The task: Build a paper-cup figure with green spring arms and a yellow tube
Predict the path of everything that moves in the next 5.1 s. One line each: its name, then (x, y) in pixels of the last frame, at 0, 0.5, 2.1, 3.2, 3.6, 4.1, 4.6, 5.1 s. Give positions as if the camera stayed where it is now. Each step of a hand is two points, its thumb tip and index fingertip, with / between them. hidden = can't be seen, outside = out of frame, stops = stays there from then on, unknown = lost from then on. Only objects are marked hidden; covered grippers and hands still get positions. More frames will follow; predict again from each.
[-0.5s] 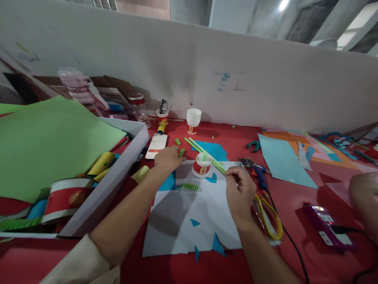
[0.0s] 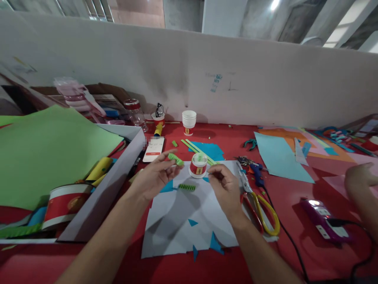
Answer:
green folded paper spring: (175, 159) (188, 177) (184, 175) (184, 175) (184, 175) (184, 175) (185, 177) (179, 169)
blue hot glue gun: (254, 169) (254, 169) (265, 170) (226, 190) (226, 190) (231, 189) (227, 189) (252, 163)
left hand: (176, 160)/(177, 151) (192, 182)/(186, 170) (187, 177)/(188, 170) (188, 180)/(186, 173) (187, 180)/(186, 172) (187, 179)/(184, 172) (189, 181)/(187, 174) (182, 173)/(179, 166)
right hand: (210, 175)/(208, 174) (193, 183)/(192, 174) (263, 182)/(262, 181) (223, 200)/(220, 200) (223, 203)/(220, 200) (226, 202)/(223, 200) (224, 201)/(220, 199) (246, 163)/(249, 174)

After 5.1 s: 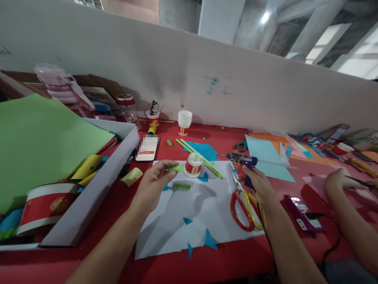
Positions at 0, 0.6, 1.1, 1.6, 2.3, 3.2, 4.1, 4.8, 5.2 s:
green folded paper spring: (176, 168) (177, 170) (182, 172) (187, 177) (185, 181) stops
blue paper claw cutout: (203, 177) (207, 175) (205, 174) (204, 166) (196, 174) stops
left hand: (180, 172)/(176, 165) (182, 175)/(179, 167) (183, 174)/(182, 170) (187, 178)/(185, 175) (186, 179)/(185, 175) (188, 181)/(186, 177) stops
right hand: (239, 163)/(241, 173) (204, 178)/(207, 174) (204, 177)/(203, 174) (202, 174)/(203, 171) (201, 181)/(192, 180) (196, 180)/(191, 181) (192, 182)/(192, 184) (194, 180)/(194, 183) (193, 180)/(193, 181)

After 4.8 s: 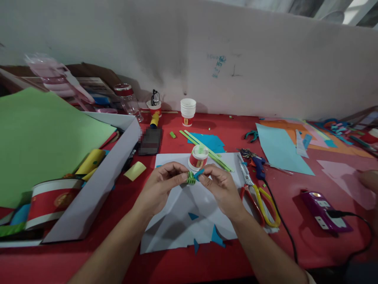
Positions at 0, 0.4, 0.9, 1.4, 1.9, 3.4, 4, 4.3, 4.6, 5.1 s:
green folded paper spring: (191, 177) (191, 179) (186, 169) (178, 163) (179, 167) (191, 174) (206, 179) stops
blue paper claw cutout: (198, 174) (196, 174) (196, 167) (192, 158) (195, 168) (201, 177) hidden hidden hidden (219, 177)
left hand: (191, 176)/(188, 172) (192, 177)/(189, 174) (185, 169)/(183, 168) (176, 160)/(177, 159) (185, 172)/(182, 163) (191, 180)/(188, 161) (159, 156)/(160, 153) (173, 164)/(175, 166) (187, 184)/(190, 181) (184, 181)/(188, 178)
right hand: (198, 177)/(199, 179) (197, 176)/(197, 177) (217, 167)/(216, 158) (228, 163)/(223, 181) (208, 169)/(204, 170) (194, 179)/(193, 169) (206, 180)/(202, 180) (206, 180)/(203, 179) (203, 182)/(200, 172) (256, 165)/(261, 158)

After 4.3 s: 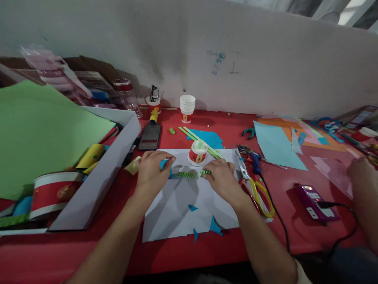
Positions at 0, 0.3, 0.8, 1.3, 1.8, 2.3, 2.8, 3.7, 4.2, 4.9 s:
green paper spring with blue claw: (187, 175) (189, 177) (187, 174) (184, 174) (179, 164) (174, 157) (176, 158) (175, 158) (172, 157) (177, 145)
blue hot glue gun: (253, 159) (253, 159) (253, 159) (254, 156) (256, 152) (220, 170) (218, 172) (219, 168) (230, 161) (256, 159)
left hand: (174, 159)/(175, 160) (187, 178)/(190, 175) (184, 175)/(188, 172) (171, 157)/(174, 156) (183, 165)/(186, 162) (178, 159)/(180, 154) (180, 160)/(181, 155) (180, 161)/(182, 156) (178, 158)/(180, 153) (176, 148)/(181, 147)
right hand: (205, 174)/(202, 173) (203, 176)/(200, 167) (253, 160)/(257, 153) unknown

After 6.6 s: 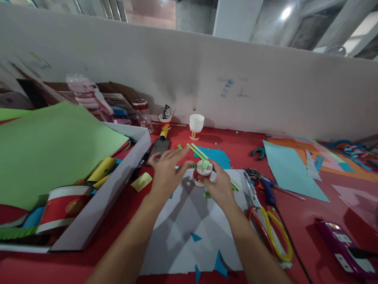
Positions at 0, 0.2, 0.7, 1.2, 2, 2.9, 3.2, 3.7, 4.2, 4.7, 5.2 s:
green folded paper spring: (207, 195) (207, 195) (207, 195) (207, 195) (207, 195) (207, 195) (212, 194) (224, 179) (222, 186) (220, 201) (210, 204)
blue paper claw cutout: (224, 195) (224, 195) (224, 195) (224, 195) (224, 195) (224, 195) (227, 191) (230, 185) (211, 192) (205, 201) (209, 214)
left hand: (186, 158)/(190, 153) (148, 142)/(158, 139) (182, 167)/(184, 159) (188, 168)/(192, 168) (190, 169)/(194, 164) (134, 143)/(138, 148) (144, 146)/(144, 145) (181, 162)/(179, 152) (219, 194)/(219, 179) (225, 202)/(225, 196) (223, 195)/(216, 191)
right hand: (202, 176)/(204, 159) (200, 175)/(205, 159) (198, 175)/(202, 160) (198, 176)/(201, 160) (197, 176)/(200, 160) (223, 170)/(219, 172) (209, 202)/(203, 192) (216, 179)/(216, 176) (215, 187)/(218, 180) (249, 193)/(244, 183) (265, 188)/(269, 195)

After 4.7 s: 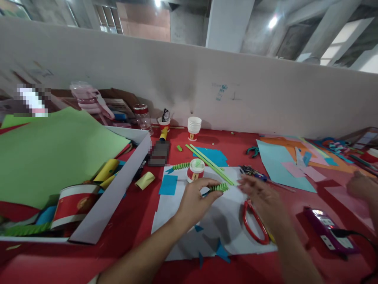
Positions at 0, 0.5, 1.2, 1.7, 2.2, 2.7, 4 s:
green folded paper spring: (219, 188) (207, 190) (215, 184) (216, 186) (217, 185) (216, 180) (222, 157)
blue paper claw cutout: (206, 193) (208, 204) hidden hidden hidden hidden hidden
blue hot glue gun: (256, 174) (257, 177) (279, 199) (265, 200) (265, 201) (264, 184) (260, 181)
left hand: (223, 192)/(223, 187) (221, 185)/(215, 183) (213, 185)/(217, 181) (214, 187)/(218, 182) (215, 186)/(217, 182) (211, 183)/(211, 176) (198, 170)/(190, 156)
right hand: (243, 183)/(239, 176) (259, 182)/(262, 187) (274, 204)/(264, 219) (261, 207)/(256, 223) (260, 208)/(263, 232) (259, 186)/(262, 199) (218, 163)/(216, 160)

